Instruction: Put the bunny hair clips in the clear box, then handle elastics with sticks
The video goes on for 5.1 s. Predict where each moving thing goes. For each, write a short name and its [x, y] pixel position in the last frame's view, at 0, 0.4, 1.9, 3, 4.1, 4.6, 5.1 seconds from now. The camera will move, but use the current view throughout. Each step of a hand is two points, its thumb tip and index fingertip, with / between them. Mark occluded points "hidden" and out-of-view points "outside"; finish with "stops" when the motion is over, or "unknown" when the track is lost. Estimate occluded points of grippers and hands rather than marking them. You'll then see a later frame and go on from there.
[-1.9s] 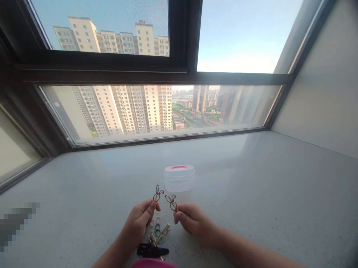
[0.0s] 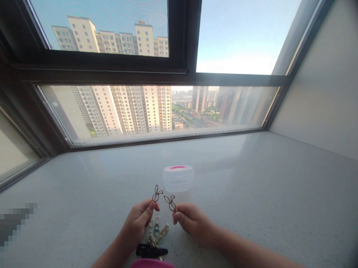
bunny-shaped wire hair clip: [157, 196] [157, 196] [157, 196] [158, 198] [164, 204] [167, 213] [170, 207]
bunny-shaped wire hair clip: [171, 204] [171, 204] [171, 204] [171, 205] [173, 203] [175, 210] [173, 205]
left hand: [156, 202]/[158, 212] [156, 202]/[158, 212] [155, 203]/[158, 212] [157, 205]/[158, 214] [163, 211]/[160, 224] [165, 223]/[169, 228] [167, 224]/[172, 219]
right hand: [175, 214]/[176, 224] [174, 214]/[175, 225] [175, 214]/[175, 224] [174, 213]/[173, 226] [179, 208]/[173, 224] [171, 223]/[172, 236] [173, 213]/[174, 222]

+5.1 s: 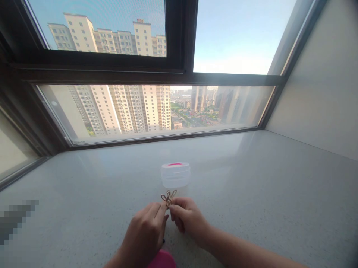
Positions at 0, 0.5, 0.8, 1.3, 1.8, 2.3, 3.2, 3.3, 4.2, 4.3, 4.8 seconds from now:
bunny-shaped wire hair clip: [167, 201] [167, 199] [166, 201] [167, 200] [172, 197] [183, 181] [181, 175] stops
bunny-shaped wire hair clip: [170, 199] [169, 198] [168, 198] [169, 199] [174, 195] [184, 181] [182, 175] stops
left hand: [164, 216]/[169, 212] [166, 212]/[171, 208] [165, 209]/[167, 215] [166, 210]/[165, 219] [169, 210]/[169, 219] [161, 199]/[162, 206] [152, 192]/[155, 195] [152, 192]/[155, 195] [155, 197]/[156, 201] [157, 201]/[157, 206] [153, 235]/[154, 232]
right hand: [170, 206]/[171, 214] [170, 205]/[169, 211] [169, 209]/[170, 216] [170, 203]/[168, 213] [173, 198]/[175, 205] [183, 175]/[181, 182] [186, 175]/[183, 174] [186, 176]/[183, 174] [179, 189]/[172, 187] [170, 209]/[165, 209] [172, 221]/[170, 223]

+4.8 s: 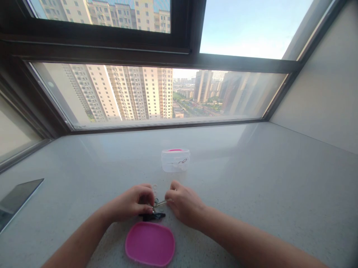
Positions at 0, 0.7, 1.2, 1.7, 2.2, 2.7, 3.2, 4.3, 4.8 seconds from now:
beige stick-shaped hair clip: [152, 204] [155, 200] [156, 189] [158, 181] [156, 193] [161, 187] [155, 179] [149, 173] [146, 176]
beige stick-shaped hair clip: [162, 203] [165, 191] [168, 187] [169, 188] [167, 189] [168, 191] [175, 179] [176, 185] [173, 183]
left hand: [153, 211]/[154, 209] [154, 193]/[157, 197] [152, 182]/[153, 190] [156, 184]/[157, 183] [163, 198]/[162, 195] [157, 189]/[158, 188] [150, 179]/[151, 178] [151, 177]/[153, 180] [151, 179]/[150, 180]
right hand: [170, 201]/[168, 203] [170, 195]/[170, 194] [172, 186]/[172, 188] [171, 190]/[167, 181] [170, 190]/[168, 190] [172, 190]/[169, 186] [172, 184]/[174, 184] [168, 191]/[172, 190] [169, 192]/[171, 190]

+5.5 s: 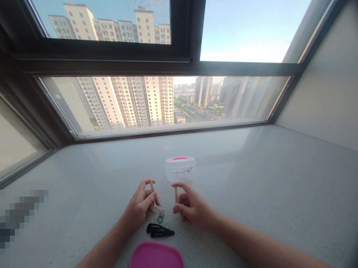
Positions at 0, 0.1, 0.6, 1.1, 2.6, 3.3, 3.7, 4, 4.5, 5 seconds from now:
beige stick-shaped hair clip: [153, 191] [153, 191] [153, 188] [153, 188] [153, 183] [148, 184] [149, 183] [148, 182] [151, 183] [155, 188]
left hand: [157, 192]/[156, 184] [157, 191]/[157, 185] [157, 191]/[157, 181] [158, 191]/[159, 192] [156, 190]/[156, 190] [156, 188]/[161, 194] [155, 188]/[156, 200] [154, 189]/[151, 201] [155, 188]/[153, 204] [158, 194]/[163, 188]
right hand: [174, 208]/[173, 188] [174, 208]/[173, 188] [175, 211]/[171, 191] [173, 210]/[170, 209] [177, 202]/[175, 204] [176, 206]/[172, 203] [176, 203]/[173, 205] [178, 201]/[175, 212] [177, 212]/[173, 211] [180, 207]/[173, 208]

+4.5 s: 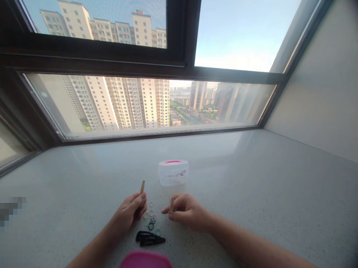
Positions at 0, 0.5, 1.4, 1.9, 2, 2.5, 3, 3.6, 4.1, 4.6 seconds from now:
beige stick-shaped hair clip: [143, 188] [147, 193] [148, 195] [149, 193] [149, 194] [149, 195] [148, 192] stops
beige stick-shaped hair clip: [172, 205] [173, 201] [165, 204] [166, 200] [166, 200] [165, 202] [170, 200] [169, 201] [169, 200] [170, 208]
left hand: [147, 193]/[145, 210] [150, 199]/[156, 192] [153, 200]/[153, 201] [153, 201]/[154, 204] [153, 202]/[154, 206] [153, 202]/[153, 208] [152, 201]/[154, 204] [150, 196]/[151, 204] [150, 196]/[151, 206] [152, 199]/[153, 205]
right hand: [169, 218]/[165, 217] [173, 213]/[166, 214] [167, 215]/[163, 209] [166, 213]/[163, 211] [166, 214]/[164, 214] [169, 212]/[164, 209] [167, 212]/[169, 209] [167, 214]/[164, 211] [166, 215]/[165, 215] [166, 216]/[162, 212]

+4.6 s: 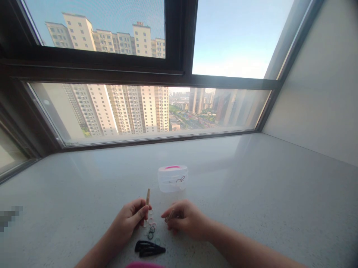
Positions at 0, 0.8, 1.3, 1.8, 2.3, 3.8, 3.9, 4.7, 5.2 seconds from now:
beige stick-shaped hair clip: [169, 215] [170, 205] stops
right hand: [166, 225]/[162, 220] [168, 218]/[167, 221] [169, 218]/[168, 221] [169, 219]/[168, 223] [170, 219]/[167, 222] [169, 222]/[167, 224] stops

